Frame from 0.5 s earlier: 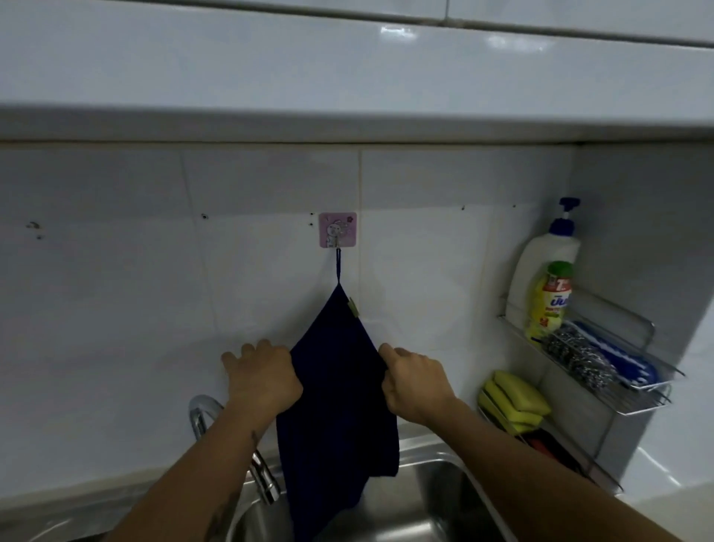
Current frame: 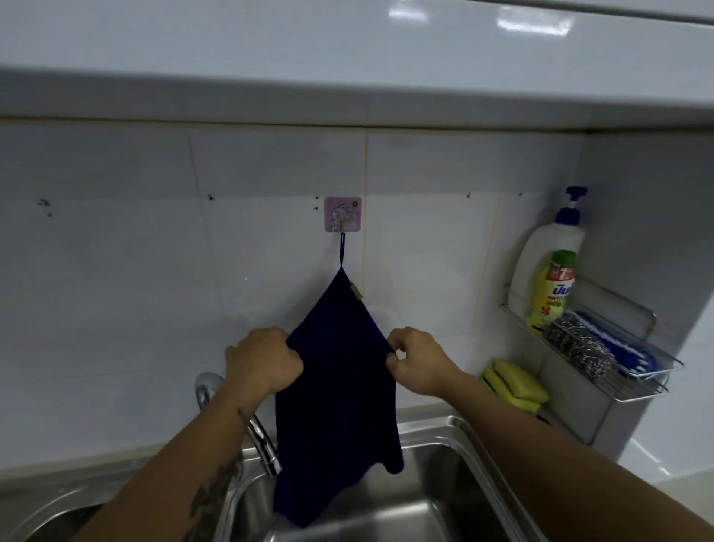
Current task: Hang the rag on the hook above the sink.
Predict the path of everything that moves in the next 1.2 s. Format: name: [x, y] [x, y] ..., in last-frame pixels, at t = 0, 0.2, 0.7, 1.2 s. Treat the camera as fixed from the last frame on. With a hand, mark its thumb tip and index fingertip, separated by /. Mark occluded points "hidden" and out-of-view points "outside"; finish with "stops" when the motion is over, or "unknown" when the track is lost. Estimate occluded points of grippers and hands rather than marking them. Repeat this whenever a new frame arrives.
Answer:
dark blue rag: [338, 393] [336, 384] [351, 386] [349, 393]
left hand: [286, 357]/[284, 365] [278, 344]/[276, 346] [283, 345]/[297, 346] [284, 346]/[292, 352]
right hand: [389, 355]/[390, 360] [401, 356]/[408, 361] [420, 340]/[413, 346] [415, 342]/[408, 345]

